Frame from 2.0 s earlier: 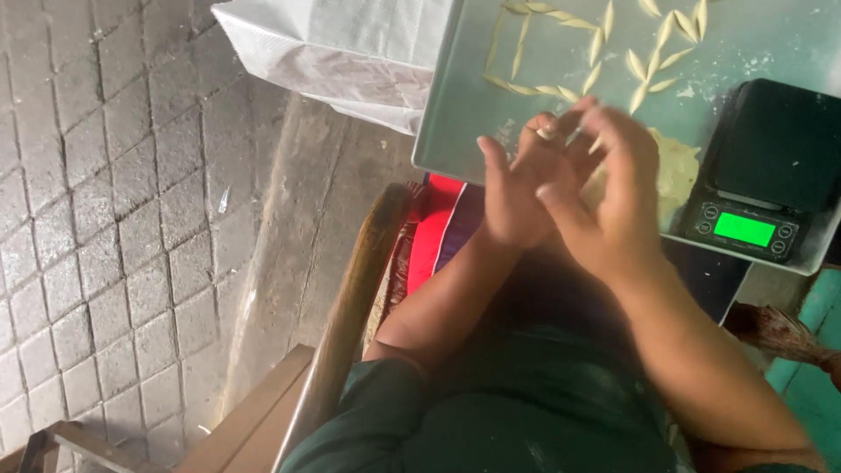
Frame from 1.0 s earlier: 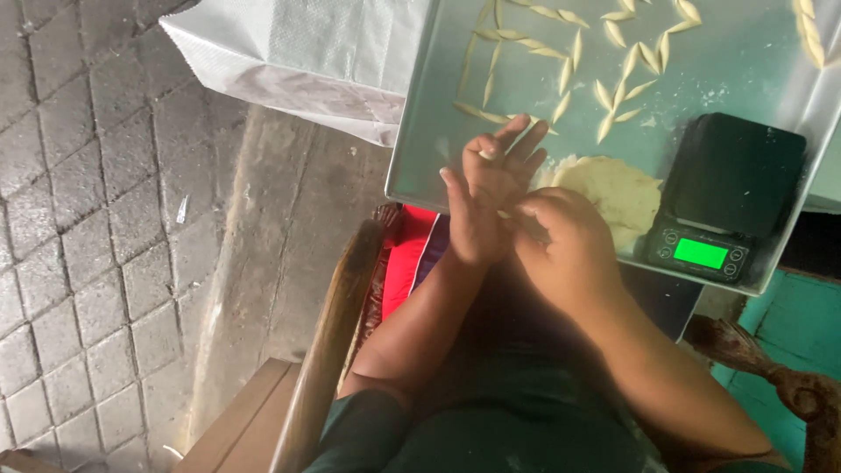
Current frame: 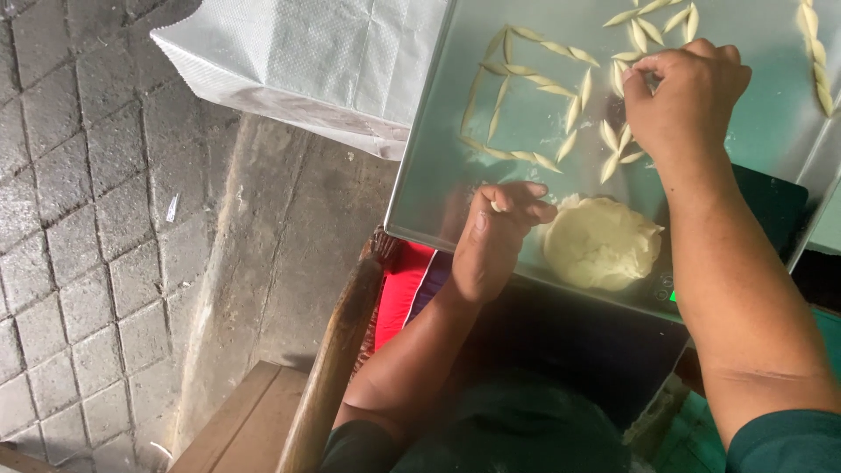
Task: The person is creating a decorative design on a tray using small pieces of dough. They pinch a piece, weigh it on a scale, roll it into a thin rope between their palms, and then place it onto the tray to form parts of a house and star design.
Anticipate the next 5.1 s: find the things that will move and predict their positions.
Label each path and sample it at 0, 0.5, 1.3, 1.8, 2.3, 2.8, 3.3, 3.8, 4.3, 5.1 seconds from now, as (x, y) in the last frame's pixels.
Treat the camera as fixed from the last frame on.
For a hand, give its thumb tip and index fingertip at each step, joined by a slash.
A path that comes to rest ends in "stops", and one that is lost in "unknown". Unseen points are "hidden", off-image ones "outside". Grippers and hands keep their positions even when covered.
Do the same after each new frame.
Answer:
tapered dough piece: hidden hidden (636, 66) (646, 56) (676, 42) (660, 44) (659, 46) (742, 91) (665, 283) (612, 332)
small dough piece: (495, 206) (495, 206) (495, 205) (493, 204) (493, 204) (492, 203) (491, 203) (528, 235) (568, 269) hidden
left hand: (486, 214)/(509, 214) (494, 214)/(510, 213) (504, 211)/(510, 213) (506, 210)/(509, 216) (505, 210)/(508, 216) (506, 209)/(507, 215) (505, 209)/(507, 215) (513, 207)/(534, 197) (585, 279)/(595, 268) (570, 284)/(589, 271)
right hand: (632, 70)/(635, 70) (619, 77)/(626, 76) (616, 85)/(622, 55) (627, 78)/(636, 44) (657, 62)/(666, 27) (638, 76)/(650, 33) (636, 78)/(650, 34) (747, 96)/(765, 89) (657, 295)/(678, 276) (605, 344)/(618, 328)

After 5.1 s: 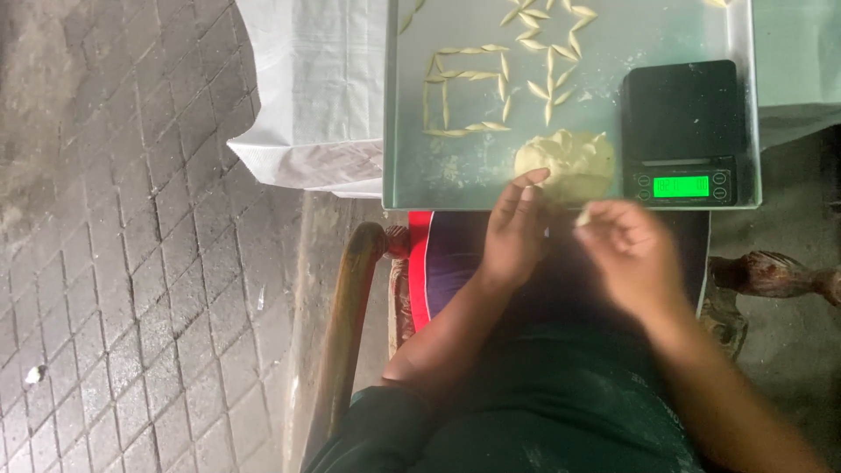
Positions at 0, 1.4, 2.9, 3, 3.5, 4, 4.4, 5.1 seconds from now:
tapered dough piece: (582, 218) hidden hidden hidden (588, 135) outside outside hidden
left hand: (526, 188)/(543, 177) (562, 213)/(536, 212) (537, 195)/(517, 191) (533, 194)/(514, 192) (391, 313)/(541, 313) (520, 235)/(542, 251) (565, 279)/(572, 293) (552, 258)/(558, 272)
right hand: (581, 231)/(586, 213) (572, 209)/(568, 201) (543, 193)/(534, 179) (547, 194)/(537, 180) (598, 160)/(604, 149) (735, 6)/(735, 3) outside (415, 34)/(414, 24)

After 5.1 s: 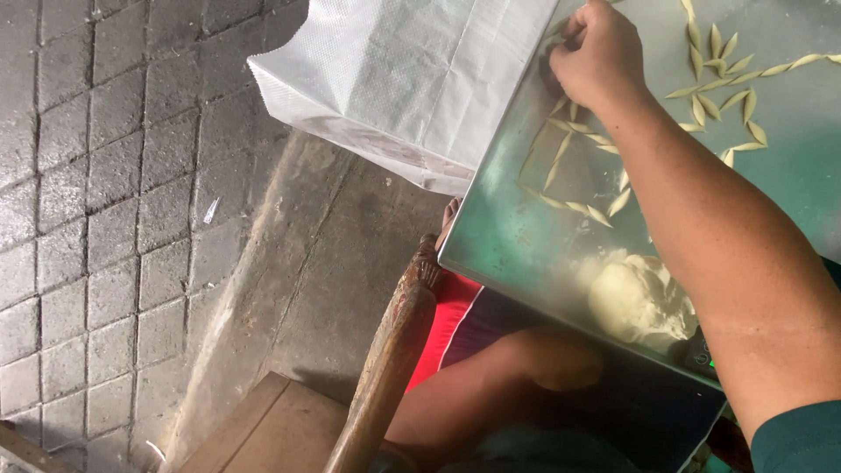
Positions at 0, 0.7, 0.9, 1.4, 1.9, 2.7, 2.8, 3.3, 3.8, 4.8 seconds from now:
tapered dough piece: hidden hidden (563, 37) (554, 45) (550, 79) (546, 60) (546, 58) (544, 51) (544, 54) (546, 62)
left hand: (580, 372)/(575, 382) (505, 352)/(509, 358) (524, 362)/(530, 368) (595, 389)/(605, 392) (614, 369)/(625, 377) (613, 372)/(632, 366) (612, 370)/(631, 363) (610, 365)/(628, 359) (610, 365)/(627, 360) (616, 347)/(626, 368)
right hand: (560, 51)/(566, 38) (574, 34)/(565, 31) (576, 44)/(563, 26) (561, 53)/(565, 37) (673, 254)/(672, 244) (558, 56)/(562, 42) (556, 55)/(563, 39) (557, 58)/(553, 50) (555, 68)/(549, 48) (622, 368)/(627, 349)

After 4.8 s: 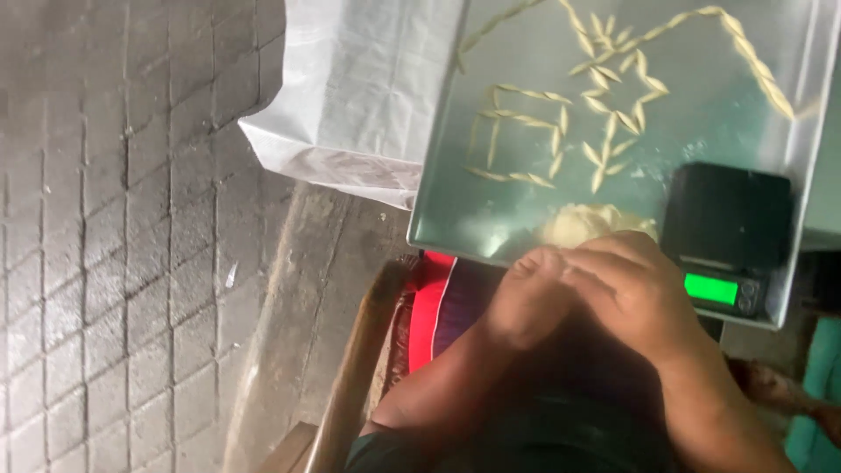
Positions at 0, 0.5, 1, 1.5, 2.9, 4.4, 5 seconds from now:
small dough piece: hidden hidden (602, 339) hidden (511, 161) (469, 62) (469, 62)
left hand: (554, 256)/(569, 274) (582, 361)/(643, 285) (564, 281)/(634, 247) (608, 378)/(708, 256) (457, 203)/(503, 178) (549, 229)/(554, 215) (599, 249)/(602, 216)
right hand: (565, 274)/(563, 255) (585, 341)/(587, 319) (624, 336)/(635, 310) (624, 273)/(687, 221) (515, 169)/(518, 153) (511, 69)/(519, 71) (623, 258)/(609, 245)

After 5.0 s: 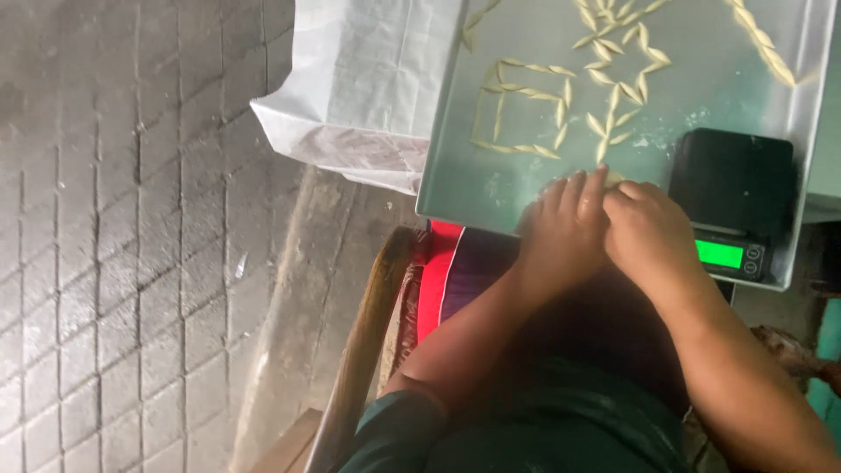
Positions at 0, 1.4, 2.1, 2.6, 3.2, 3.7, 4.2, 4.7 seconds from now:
small dough lump: hidden (613, 226) (737, 198) (737, 198) (729, 194) (666, 239) (697, 219) (755, 200)
left hand: (599, 204)/(600, 170) (621, 239)/(609, 178) (623, 241)/(613, 190) (624, 233)/(629, 217) (614, 233)/(623, 220) (653, 244)/(653, 225) (639, 246)/(639, 247) (595, 223)/(607, 220)
right hand: (623, 223)/(610, 211) (613, 233)/(619, 228) (805, 208)/(791, 192) (776, 199)/(778, 184) (725, 191)/(734, 182) (661, 252)/(670, 232) (681, 229)/(689, 217) (774, 191)/(774, 184)

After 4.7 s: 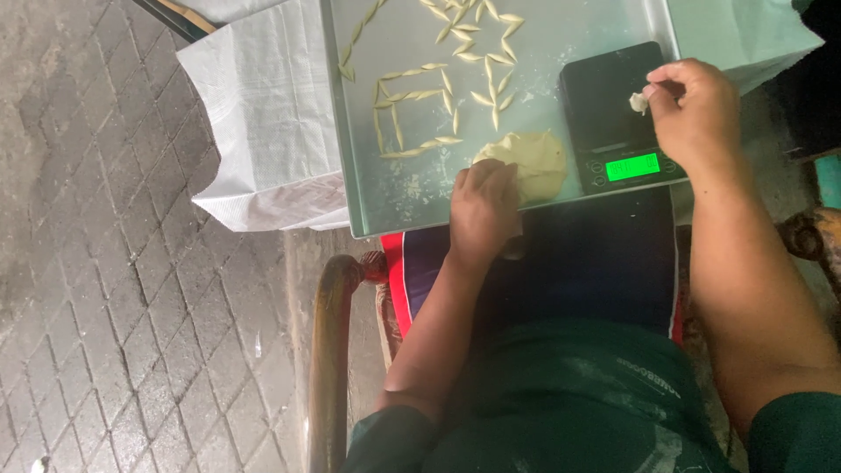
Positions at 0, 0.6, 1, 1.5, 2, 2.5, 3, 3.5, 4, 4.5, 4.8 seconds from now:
small dough lump: (639, 101) (635, 103) (635, 103) (625, 113) (550, 182) (622, 105) stops
left hand: (504, 180)/(513, 173) (499, 178)/(510, 170) (511, 179)/(511, 167) (513, 183)/(512, 167) (544, 181)/(535, 173) (499, 179)/(505, 172) (502, 186)/(506, 191) (488, 192)/(502, 181) (494, 189)/(498, 180) (498, 187)/(499, 181) (504, 187)/(505, 186)
right hand: (649, 87)/(647, 81) (663, 88)/(667, 80) (655, 93)/(658, 85) (623, 123)/(627, 111) (542, 198)/(540, 175) (608, 115)/(623, 97) (677, 93)/(677, 85) (675, 96)/(676, 88) (669, 98)/(670, 91) (668, 99)/(669, 89) (619, 112)/(626, 99)

